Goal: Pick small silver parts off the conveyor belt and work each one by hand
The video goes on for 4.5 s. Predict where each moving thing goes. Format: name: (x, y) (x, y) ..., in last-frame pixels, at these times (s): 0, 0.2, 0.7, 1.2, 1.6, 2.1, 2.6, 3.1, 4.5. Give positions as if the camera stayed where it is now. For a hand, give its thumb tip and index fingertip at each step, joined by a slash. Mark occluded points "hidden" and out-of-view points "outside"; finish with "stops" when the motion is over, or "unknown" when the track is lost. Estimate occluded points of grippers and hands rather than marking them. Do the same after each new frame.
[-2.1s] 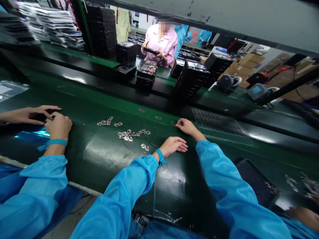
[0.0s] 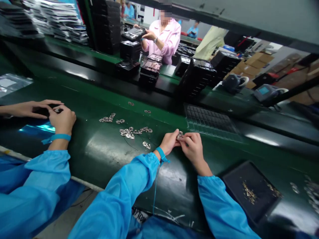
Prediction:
small silver metal part: (180, 135) (184, 137) (193, 144) (195, 147) stops
left hand: (180, 130)/(184, 136) (187, 138)/(188, 142) (191, 147)/(189, 146) (191, 149)/(192, 148) (191, 150)/(192, 149) (192, 150)/(192, 149) (192, 150)/(192, 149) (193, 153)/(193, 151) (189, 153)/(191, 144)
right hand: (181, 139)/(180, 141) (186, 145)/(184, 143) (192, 149)/(190, 148) (193, 150)/(192, 151) (193, 151)/(191, 150) (194, 150)/(192, 151) (194, 151)/(193, 150) (194, 150)/(192, 149) (197, 149)/(198, 150)

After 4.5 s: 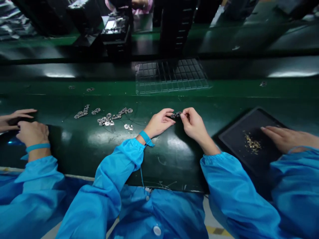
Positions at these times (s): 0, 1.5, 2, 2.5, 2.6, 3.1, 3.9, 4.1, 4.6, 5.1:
small silver metal part: (176, 115) (187, 88) stops
small silver metal part: (129, 127) (129, 127) (128, 127) (155, 101) (178, 100) (171, 116) (173, 118) stops
right hand: (181, 115)/(183, 116) (134, 119)/(132, 121) (131, 127)/(132, 128) (148, 109)/(155, 110) (167, 108)/(173, 110) (172, 121)/(173, 123) (178, 121)/(177, 122) stops

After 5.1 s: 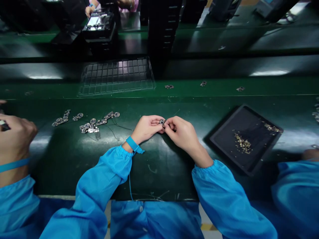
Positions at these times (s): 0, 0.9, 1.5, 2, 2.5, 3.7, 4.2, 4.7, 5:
small silver metal part: (162, 122) (164, 122) (164, 124) (164, 124) (163, 124) hidden hidden (183, 92) (183, 92)
small silver metal part: (240, 88) (240, 88) (240, 88) (240, 88) (240, 88) (240, 88) (142, 91) (88, 140) (124, 127)
left hand: (164, 127)/(166, 122) (167, 127)/(168, 122) (165, 128)/(168, 122) (165, 128)/(170, 122) (164, 127)/(171, 123) (160, 124)/(164, 122) (160, 124)/(163, 121) (146, 108)/(156, 115) (157, 120)/(157, 112)
right hand: (167, 126)/(167, 126) (168, 124)/(167, 124) (168, 123)/(167, 125) (168, 122)/(168, 126) (167, 124)/(169, 126) (176, 89)/(178, 91) (172, 85)/(175, 88) (156, 112)/(159, 113) (167, 120)/(168, 122)

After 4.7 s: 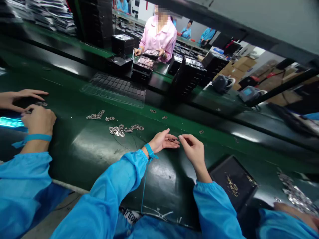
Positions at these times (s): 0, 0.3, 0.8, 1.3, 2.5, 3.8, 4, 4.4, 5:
small silver metal part: (172, 140) (180, 141) (192, 143) (195, 145) (192, 146) (191, 146) (192, 146) (190, 146) (189, 146)
left hand: (170, 131)/(177, 139) (179, 143)/(178, 137) (183, 147)/(181, 140) (183, 147)/(181, 143) (181, 149)/(182, 145) stops
right hand: (181, 137)/(180, 138) (187, 146)/(186, 147) (183, 147)/(180, 147) (182, 149)/(181, 149) stops

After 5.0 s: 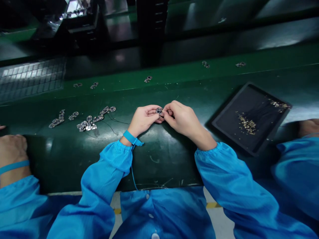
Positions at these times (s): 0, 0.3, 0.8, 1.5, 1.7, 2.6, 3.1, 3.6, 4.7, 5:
small silver metal part: (148, 79) (148, 79) (148, 79) (148, 79) (148, 79) (153, 112) (159, 112) stops
small silver metal part: (159, 112) (159, 112) (158, 111) (146, 84) (140, 72) (127, 77) stops
left hand: (162, 115)/(163, 110) (163, 116)/(164, 111) (163, 115)/(166, 112) (158, 116)/(156, 96) (156, 119)/(163, 106) (160, 111)/(163, 110) (163, 114)/(164, 111) (164, 115)/(166, 112) stops
right hand: (165, 113)/(165, 113) (165, 112)/(164, 113) (164, 112)/(165, 114) (157, 78)/(163, 82) (142, 75)/(149, 75) (165, 113)/(165, 116) (166, 115)/(165, 116) stops

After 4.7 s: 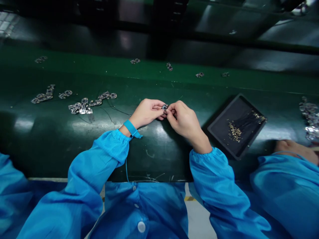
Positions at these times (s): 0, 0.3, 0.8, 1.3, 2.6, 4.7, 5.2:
small silver metal part: (164, 108) (165, 109) (164, 108) (165, 109) (164, 109) hidden (128, 67)
left hand: (167, 112)/(169, 110) (168, 113)/(169, 111) (167, 112)/(169, 110) (168, 112)/(170, 111) (168, 114)/(169, 110) (159, 109)/(164, 107) unknown

